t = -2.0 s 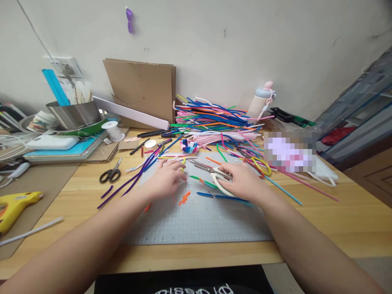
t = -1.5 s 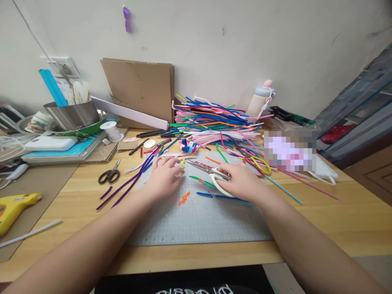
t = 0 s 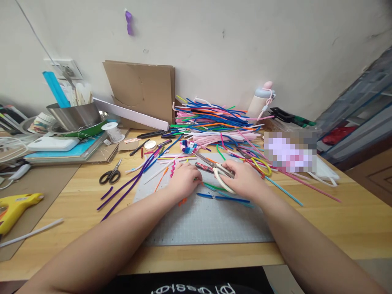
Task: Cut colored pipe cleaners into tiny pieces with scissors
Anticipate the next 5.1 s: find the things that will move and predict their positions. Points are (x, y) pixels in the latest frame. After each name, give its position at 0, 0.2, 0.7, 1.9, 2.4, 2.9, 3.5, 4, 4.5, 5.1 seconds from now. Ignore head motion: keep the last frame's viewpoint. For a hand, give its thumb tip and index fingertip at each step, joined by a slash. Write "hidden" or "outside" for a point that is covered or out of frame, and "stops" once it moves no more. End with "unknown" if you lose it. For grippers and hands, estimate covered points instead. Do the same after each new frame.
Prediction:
white-handled scissors: (216, 167) (216, 168) (214, 171) (214, 170) (214, 173) (209, 173) (201, 179) (204, 176) (200, 181) (206, 180)
blue pipe cleaner: (222, 198) (222, 198) (222, 198) (222, 198) (220, 195) (190, 189) (174, 188) (171, 184) (183, 180) (192, 175)
clump of orange fuzz trimmings: (183, 202) (183, 202) (183, 202) (192, 212) stops
left hand: (200, 181)/(201, 182) (196, 184)/(198, 186) (185, 217)/(178, 195) (201, 215)/(199, 195) (196, 193)/(201, 196) (177, 188)/(175, 190) (191, 195)/(191, 193) (182, 187)/(182, 188) (192, 193)/(188, 193) (199, 205)/(192, 204)
right hand: (218, 174)/(221, 174) (218, 174)/(221, 173) (215, 177)/(220, 179) (215, 176)/(219, 178) (213, 190)/(213, 180) (204, 193)/(208, 184) (191, 198)/(195, 191) (195, 193)/(199, 187) (190, 201)/(193, 191) (191, 198)/(200, 189)

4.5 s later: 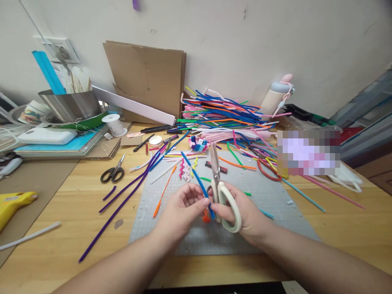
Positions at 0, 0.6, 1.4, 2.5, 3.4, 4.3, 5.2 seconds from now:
white-handled scissors: (218, 184) (226, 183) (218, 191) (212, 203) (211, 195) stops
blue pipe cleaner: (198, 181) (208, 176) (180, 161) (169, 166) (167, 169) (166, 170) (170, 171)
left hand: (212, 198)/(205, 196) (221, 213)/(209, 209) (197, 188)/(192, 189) (198, 190)/(195, 187) (163, 162)/(159, 164) (163, 162)/(157, 167) (165, 164)/(162, 166)
right hand: (209, 208)/(209, 194) (210, 203)/(217, 192) (211, 210)/(219, 200) (208, 218)/(223, 215) (216, 205)/(221, 203) (216, 209)/(225, 209) (215, 208)/(226, 208)

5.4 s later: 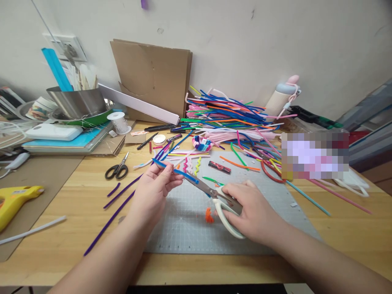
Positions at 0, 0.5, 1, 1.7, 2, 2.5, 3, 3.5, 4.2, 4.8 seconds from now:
white-handled scissors: (216, 197) (217, 198) (217, 198) (217, 197) (217, 198) (217, 199) (216, 199) (217, 199) (218, 198) (225, 192)
blue pipe cleaner: (181, 173) (181, 173) (181, 173) (186, 176) (186, 177) (187, 177) (187, 178) (187, 179) (187, 178) (184, 173)
left hand: (177, 164)/(172, 167) (176, 164)/(172, 166) (172, 162)/(169, 166) (184, 170)/(180, 169) (183, 169)/(179, 169) (184, 170)/(180, 170) (184, 172)/(180, 171) (183, 171)/(180, 171) (184, 171)/(179, 171) (177, 165)/(173, 168)
right hand: (217, 208)/(230, 208) (217, 210)/(232, 211) (219, 207)/(232, 211) (217, 209)/(231, 209) (218, 210)/(231, 212) (216, 211)/(230, 211) (216, 211)/(231, 212) (216, 211)/(232, 213) (220, 208)/(234, 214) (226, 203)/(234, 202)

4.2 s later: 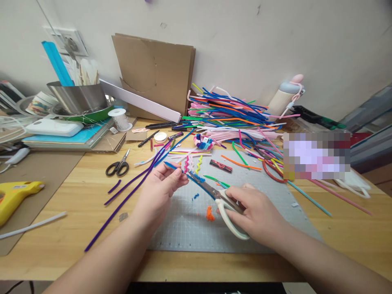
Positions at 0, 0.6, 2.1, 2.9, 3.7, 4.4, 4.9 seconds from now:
white-handled scissors: (219, 197) (227, 190) (221, 191) stops
blue pipe cleaner: (189, 176) (186, 171) (182, 171) stops
left hand: (186, 169)/(181, 169) (179, 163)/(175, 166) (171, 161)/(169, 167) (171, 163)/(170, 166) (170, 161)/(169, 164) (176, 162)/(171, 166) (178, 163)/(168, 166)
right hand: (222, 207)/(235, 213) (227, 201)/(235, 201) (225, 202)/(230, 199) (225, 204)/(229, 200) (225, 205)/(234, 204) (224, 205)/(229, 200) (226, 203)/(229, 197)

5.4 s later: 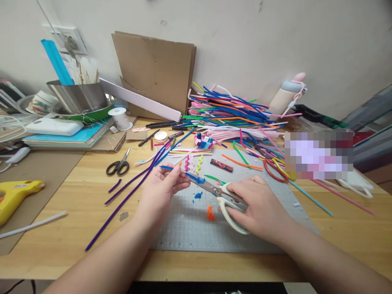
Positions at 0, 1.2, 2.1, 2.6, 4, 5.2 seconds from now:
left hand: (184, 165)/(175, 168) (182, 164)/(177, 169) (185, 167)/(181, 174) (185, 167)/(182, 174) (178, 164)/(175, 171) (182, 164)/(177, 171)

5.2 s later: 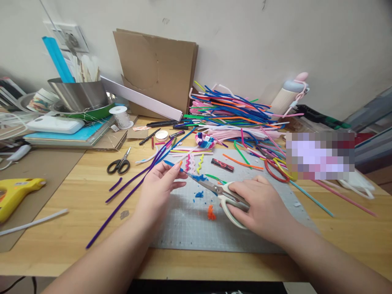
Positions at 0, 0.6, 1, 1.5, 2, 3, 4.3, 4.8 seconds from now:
white-handled scissors: (221, 191) (221, 191) (221, 192) (227, 186) (225, 187) (221, 189) stops
blue pipe cleaner: (186, 173) (188, 175) (188, 174) (189, 174) (189, 175) (178, 169) stops
left hand: (183, 163)/(178, 170) (184, 164)/(180, 172) (183, 164)/(179, 173) (175, 161)/(173, 167) (190, 170)/(185, 167) (179, 159)/(175, 166) stops
right hand: (227, 201)/(231, 199) (227, 201)/(232, 200) (226, 201)/(235, 203) (230, 195)/(239, 199) (226, 197)/(235, 200) (227, 200)/(230, 194) (226, 199)/(231, 195) (226, 202)/(230, 197)

